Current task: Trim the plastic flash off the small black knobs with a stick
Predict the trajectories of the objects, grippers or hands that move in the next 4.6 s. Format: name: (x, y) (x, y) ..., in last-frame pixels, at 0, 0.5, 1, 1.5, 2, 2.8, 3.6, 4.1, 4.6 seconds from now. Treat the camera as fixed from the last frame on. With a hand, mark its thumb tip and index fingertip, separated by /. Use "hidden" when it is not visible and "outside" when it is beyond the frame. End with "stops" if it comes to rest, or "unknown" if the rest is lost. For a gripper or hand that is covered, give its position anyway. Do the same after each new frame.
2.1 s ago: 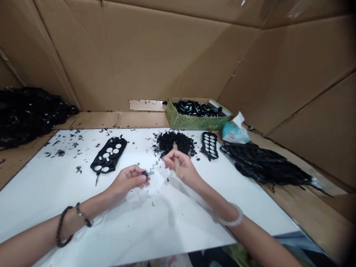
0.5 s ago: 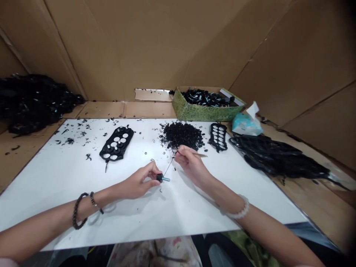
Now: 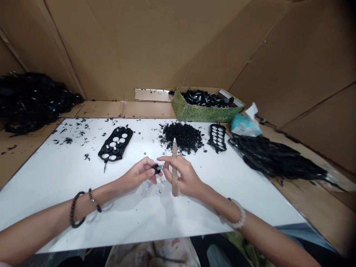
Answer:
pointed wooden stick: (175, 168) (171, 170) (179, 158) (173, 172) (174, 172) (196, 147) (199, 134) (182, 135) (160, 137)
black molded sheet with holes: (116, 144) (116, 144) (116, 144) (116, 144) (116, 144) (116, 144) (116, 144) (113, 144) (142, 152)
left hand: (157, 169)/(154, 169) (156, 166)/(151, 168) (156, 171)/(153, 171) (153, 165)/(152, 168) (154, 165)/(150, 167) (156, 164)/(149, 165) (156, 167)/(155, 167) (162, 189)/(155, 189) (160, 177)/(158, 170)
right hand: (165, 170)/(158, 161) (161, 170)/(165, 175) (170, 158)/(174, 164) (161, 169)/(155, 162) (162, 169)/(164, 173) (192, 138)/(188, 131) (190, 125)/(197, 135) (116, 142)/(127, 144) (144, 134)/(154, 143)

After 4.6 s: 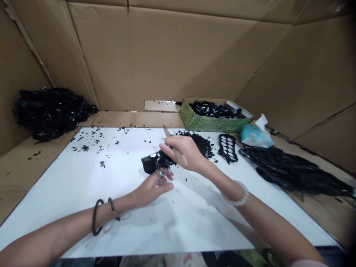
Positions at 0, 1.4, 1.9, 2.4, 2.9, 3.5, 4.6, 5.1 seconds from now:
pointed wooden stick: (175, 147) (180, 175) (179, 174) (191, 168) (195, 164) (182, 177) (182, 175) (192, 159)
black molded sheet with holes: (159, 161) (167, 183) (169, 186) (169, 185) (168, 179) (166, 176) (168, 183) (166, 176)
small black knob: hidden hidden hidden (179, 168) (190, 174) hidden (201, 172) (201, 172)
left hand: (175, 186)/(171, 179) (169, 174)/(168, 186) (168, 177)/(163, 191) (172, 183)/(175, 189) (166, 182)/(169, 164) (168, 177)/(169, 166) (169, 177)/(170, 189) (161, 166)/(171, 174)
right hand: (160, 144)/(168, 152) (169, 172)/(178, 182) (171, 168)/(178, 182) (181, 157)/(186, 172) (184, 163)/(194, 171) (172, 173)/(180, 181) (175, 174)/(173, 190) (184, 156)/(193, 166)

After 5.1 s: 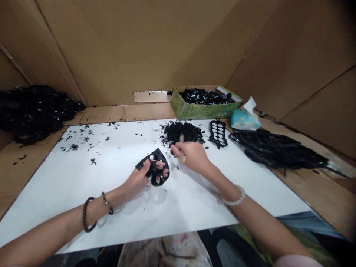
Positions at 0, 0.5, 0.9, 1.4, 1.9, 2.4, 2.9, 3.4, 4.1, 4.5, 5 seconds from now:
pointed wooden stick: (182, 148) (170, 164) (173, 169) (173, 167) (211, 145) (195, 146) (198, 162) (199, 159) (199, 155) (192, 147) (188, 145)
black molded sheet with holes: (154, 168) (152, 160) (153, 164) (152, 168) (150, 163) (152, 169) stops
small black knob: (188, 160) (188, 160) (188, 160) (188, 160) (188, 160) (188, 160) (193, 167) (194, 166) (195, 164) (190, 164) (190, 164)
small black knob: hidden hidden hidden hidden (196, 139) (180, 156) stops
left hand: (150, 158)/(162, 164) (155, 161)/(161, 157) (156, 165)/(156, 175) (160, 170)/(160, 179) (152, 163)/(153, 172) (158, 170)/(156, 179) stops
right hand: (174, 146)/(183, 155) (160, 163)/(169, 168) (163, 162)/(170, 173) (165, 162)/(172, 175) (199, 131)/(198, 148) (182, 151)/(194, 158) (195, 171)/(200, 170) unknown

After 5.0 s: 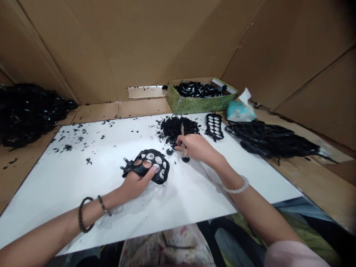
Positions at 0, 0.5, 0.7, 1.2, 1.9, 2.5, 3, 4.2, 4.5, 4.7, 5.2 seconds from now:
pointed wooden stick: (184, 140) (183, 146) (176, 149) (160, 179) (168, 172) (168, 170) (196, 151) (173, 172) (171, 172) (170, 170) (179, 159)
black molded sheet with holes: (147, 166) (148, 166) (152, 174) (165, 200) (157, 203) (165, 204) (169, 209) (167, 208) (161, 212) (160, 217) (164, 206)
left hand: (154, 166)/(150, 177) (155, 167)/(151, 178) (160, 185)/(160, 183) (165, 216)/(159, 216) (156, 168)/(164, 196) (161, 182)/(163, 197) (163, 203)/(167, 207) (162, 191)/(165, 190) (160, 181)/(160, 197) (160, 184)/(159, 200) (157, 179)/(158, 190)
right hand: (177, 147)/(180, 146) (175, 153)/(181, 153) (166, 151)/(166, 156) (146, 178)/(158, 182) (155, 176)/(167, 175) (157, 168)/(169, 178) (187, 140)/(182, 156) (159, 169)/(172, 176) (159, 169)/(171, 179) (158, 168)/(171, 178) (168, 150)/(176, 168)

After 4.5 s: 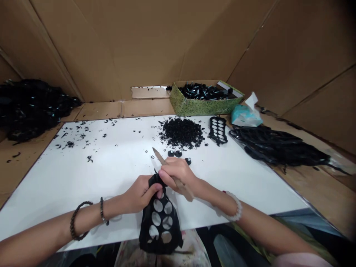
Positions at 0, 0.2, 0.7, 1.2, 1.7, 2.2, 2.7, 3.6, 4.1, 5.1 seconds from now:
pointed wooden stick: (172, 174) (171, 172) (182, 162) (215, 145) (176, 153) (177, 166) (174, 171) (187, 154) (186, 150) (289, 120)
black molded sheet with holes: (160, 215) (159, 220) (164, 209) (161, 220) (162, 209) (161, 202) (163, 209) (159, 203) (160, 204) (318, 164)
small black knob: hidden hidden (168, 168) (198, 135) (170, 164) stops
left hand: (161, 183)/(159, 199) (160, 186)/(158, 202) (158, 181)/(158, 192) (162, 189)/(159, 201) (157, 173)/(160, 188) (154, 173)/(154, 182) (160, 180)/(162, 188) (156, 172)/(157, 183) (159, 174)/(158, 184) (160, 181)/(164, 183)
right hand: (161, 170)/(172, 181) (160, 169)/(172, 181) (170, 152)/(178, 171) (203, 126)/(201, 143) (162, 150)/(170, 159) (163, 159)/(173, 172) (161, 168)/(168, 177) (180, 156)/(190, 162) (173, 159)/(178, 160) (288, 106)/(264, 116)

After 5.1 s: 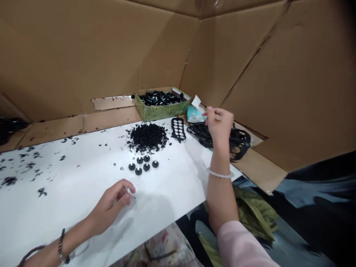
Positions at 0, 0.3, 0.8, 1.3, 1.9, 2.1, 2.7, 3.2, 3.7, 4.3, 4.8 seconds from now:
pointed wooden stick: (214, 116) (156, 143) (143, 165) (150, 159) (149, 187) (151, 187) (153, 191) (153, 192) (152, 192) (143, 157) (137, 167)
small black knob: (139, 171) (139, 171) (132, 173) (121, 174) (120, 174) (120, 174) (121, 175) (121, 174) (123, 176) stops
left hand: (129, 191)/(134, 193) (126, 183)/(127, 187) (126, 181)/(126, 175) (120, 174)/(121, 179) (124, 176)/(116, 177) (124, 176)/(116, 178) (124, 176)/(117, 178) (124, 176)/(117, 177) (127, 179)/(119, 180) (121, 177)/(118, 183) (119, 175)/(121, 182)
right hand: (210, 107)/(201, 115) (147, 147)/(149, 147) (132, 172)/(136, 171) (138, 155)/(135, 157) (145, 197)/(135, 190) (145, 197)/(136, 190) (143, 196)/(137, 190) (142, 196)/(137, 191) (140, 193)/(137, 191) (134, 159)/(127, 159) (125, 176)/(123, 174)

